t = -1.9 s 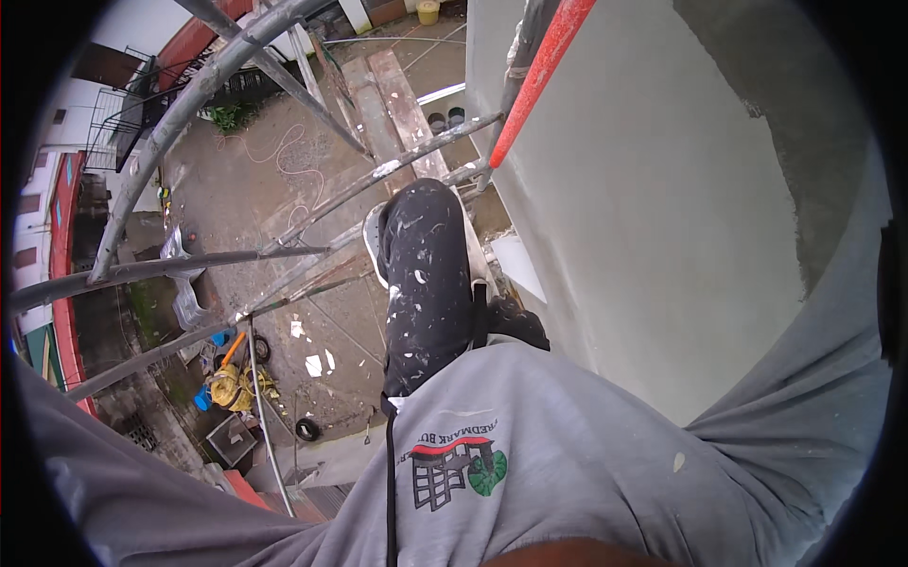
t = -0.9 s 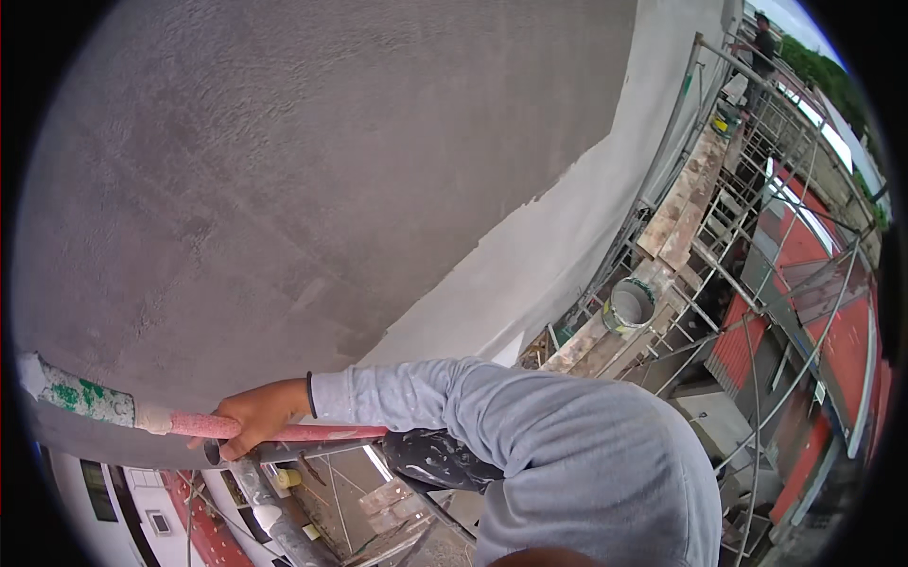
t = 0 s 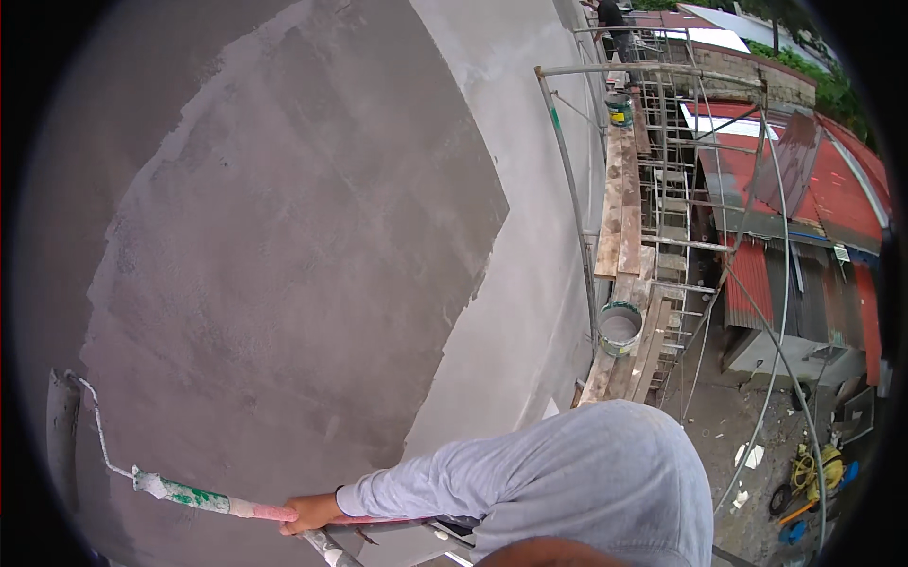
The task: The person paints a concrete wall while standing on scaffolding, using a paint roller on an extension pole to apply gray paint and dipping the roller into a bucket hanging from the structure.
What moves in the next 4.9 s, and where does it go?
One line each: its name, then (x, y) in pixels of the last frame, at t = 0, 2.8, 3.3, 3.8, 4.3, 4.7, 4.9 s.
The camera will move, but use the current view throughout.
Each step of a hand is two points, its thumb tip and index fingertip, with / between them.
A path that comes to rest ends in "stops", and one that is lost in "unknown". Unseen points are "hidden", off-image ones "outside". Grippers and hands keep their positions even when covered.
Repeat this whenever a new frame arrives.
paint roller on red extension pole: (255, 510) (405, 421) (470, 405) (528, 374) (638, 339) (652, 335) (654, 334)
right hand: (285, 534)/(298, 533) (421, 443)/(407, 442) (469, 417)/(466, 417) (521, 380)/(519, 376) (624, 337)/(625, 337) (638, 332)/(638, 331) (641, 330)/(642, 328)

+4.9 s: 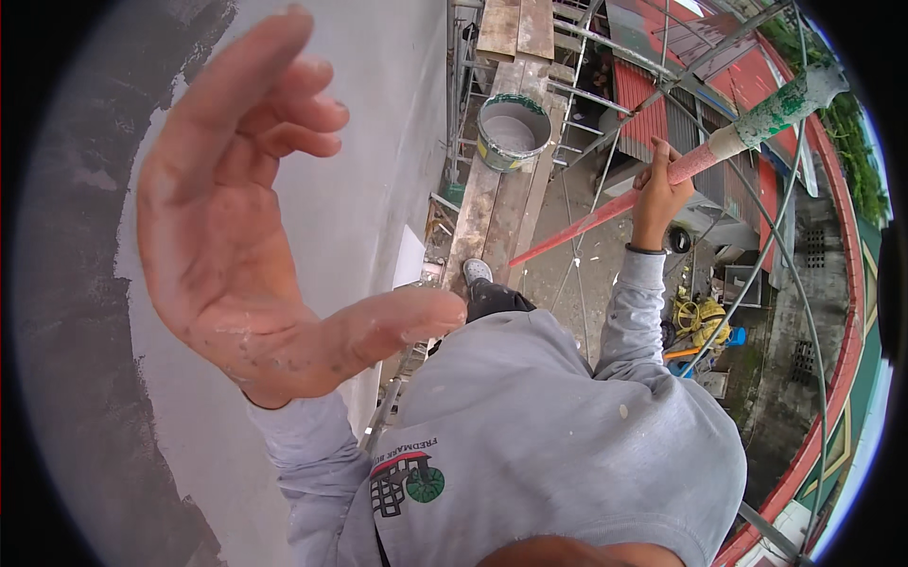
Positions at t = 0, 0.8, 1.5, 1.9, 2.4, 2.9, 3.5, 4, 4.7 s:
paint roller on red extension pole: (691, 164) (673, 141) (663, 133) (661, 144) (663, 163) (617, 122) (620, 112) (614, 101) (582, 78)
right hand: (664, 145)/(654, 139) (650, 125)/(645, 126) (649, 118)/(646, 117) (648, 135)/(645, 134) (650, 151)/(649, 151) (613, 133)/(613, 138) (605, 136)/(609, 137) (587, 262)/(578, 279) (526, 266)/(513, 271)

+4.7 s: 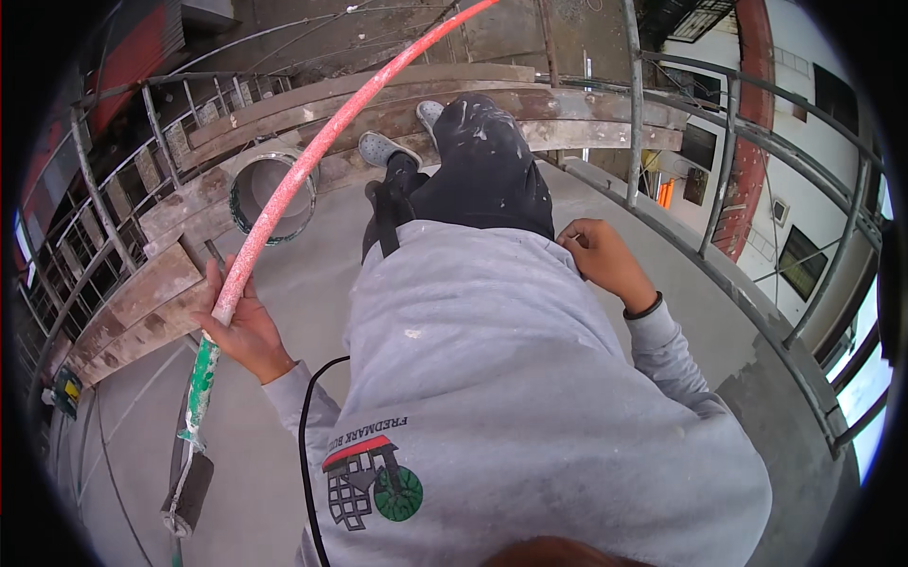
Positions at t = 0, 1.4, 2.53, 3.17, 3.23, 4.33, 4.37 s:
paint roller on red extension pole: (234, 286) (254, 242) (271, 240) (277, 253) stops
left hand: (190, 321)/(206, 273) (215, 262)/(233, 225) (242, 245)/(258, 226) (249, 260)/(263, 243) stops
right hand: (560, 243)/(563, 248) (567, 270)/(559, 263) (562, 256)/(547, 239) (551, 270)/(542, 246) (552, 273)/(543, 249) (544, 278)/(530, 242) (542, 279)/(529, 243)

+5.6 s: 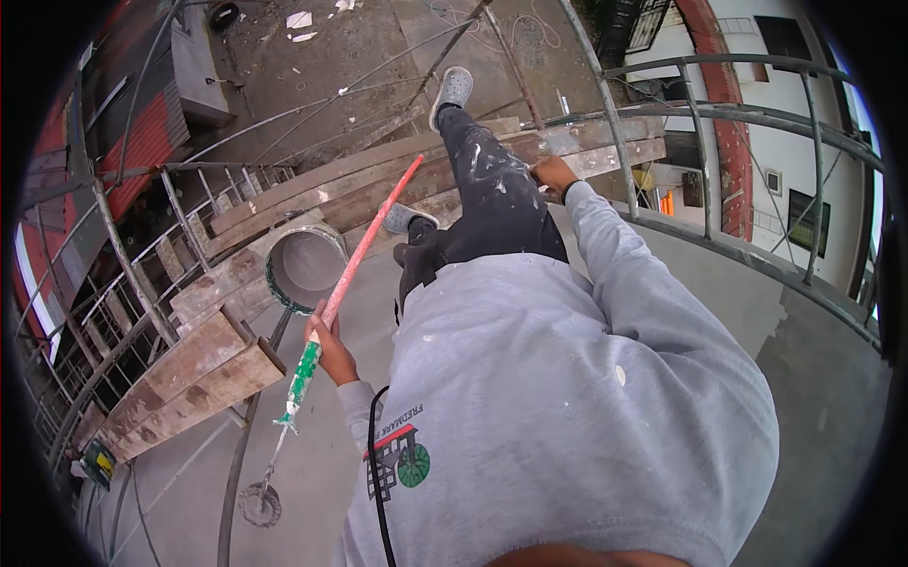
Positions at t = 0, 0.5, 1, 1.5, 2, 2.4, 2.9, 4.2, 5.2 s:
paint roller on red extension pole: (332, 309) (331, 308) (336, 306) (335, 309) (315, 386) (318, 410) (296, 391) (267, 388) (258, 378)
left hand: (311, 318)/(319, 308) (312, 315)/(320, 303) (314, 312)/(321, 301) (318, 310)/(326, 301) (280, 391)/(292, 376) (288, 415)/(298, 400) (264, 396)/(276, 384) (238, 392)/(249, 385) (224, 383)/(233, 374)
right hand: (531, 171)/(533, 177) (558, 153)/(563, 169) (515, 166)/(524, 176) (483, 138)/(486, 142) (477, 139)/(473, 139) (479, 139)/(479, 140) (481, 137)/(479, 144) (488, 146)/(486, 150) (458, 135)/(468, 142)

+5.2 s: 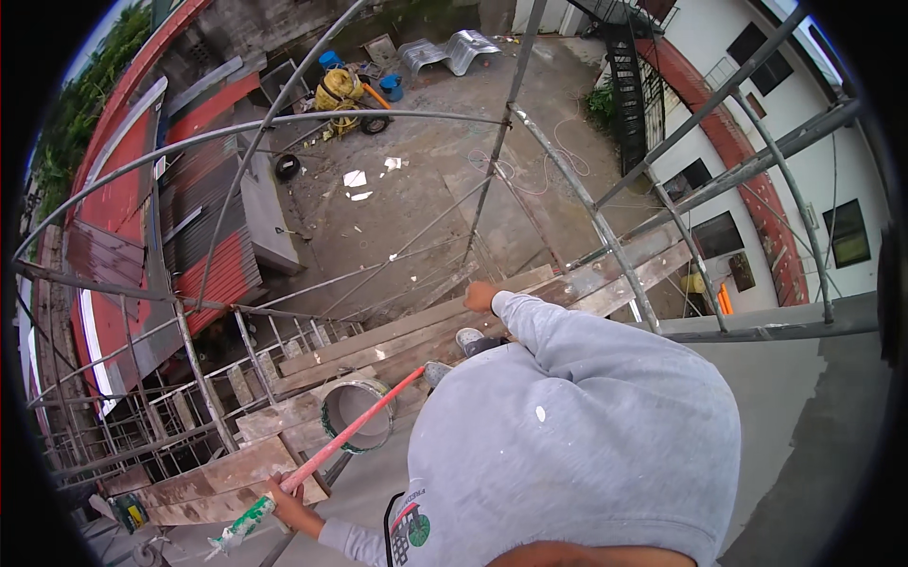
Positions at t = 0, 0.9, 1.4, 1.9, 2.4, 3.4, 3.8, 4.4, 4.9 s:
paint roller on red extension pole: (295, 481) (309, 494) (307, 502) (318, 503) (318, 494) (348, 354) (334, 328) (370, 277) (394, 283)
left hand: (267, 476)/(277, 474) (287, 491)/(296, 489) (286, 497)/(295, 492) (295, 500)/(305, 497) (292, 491)/(308, 486) (492, 463)/(499, 467) (455, 460)/(459, 457) (380, 364)/(372, 375) (349, 361)/(353, 374)
right hand: (468, 303)/(479, 308) (480, 305)/(481, 306) (499, 312)/(501, 313) (487, 316)/(487, 316) (403, 369)/(386, 358) (447, 328)/(457, 319) (451, 331)/(461, 325) (466, 321)/(477, 319) (463, 341)/(469, 341)

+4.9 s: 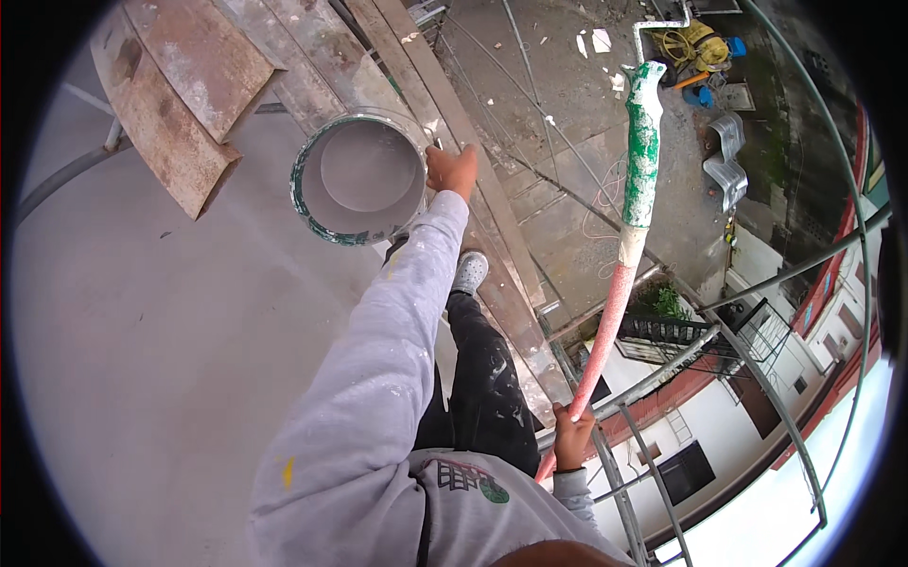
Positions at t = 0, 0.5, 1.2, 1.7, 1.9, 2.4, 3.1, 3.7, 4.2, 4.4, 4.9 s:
paint roller on red extension pole: (621, 283) (606, 256) (575, 248) (480, 276) (457, 268) (437, 291) (432, 258) (444, 259) (436, 255) (437, 258) (445, 260)
green bucket of gray paint: (360, 179) (344, 159) (333, 119) stops
left hand: (464, 150)/(436, 152) (333, 156)/(325, 164) (409, 120)/(391, 108) (507, 335)/(517, 310) (505, 290)/(508, 282) (427, 176)/(439, 181) (441, 193)/(453, 197) (448, 208)/(454, 210) (446, 212)/(456, 215) (443, 210)/(450, 213) (451, 218)/(461, 223)
right hand: (557, 407)/(561, 421) (555, 398)/(560, 411) (556, 414)/(562, 429) (571, 431)/(584, 429) (588, 449)/(606, 428) outside outside/(682, 566) outside/(666, 563) outside/(664, 556) stops

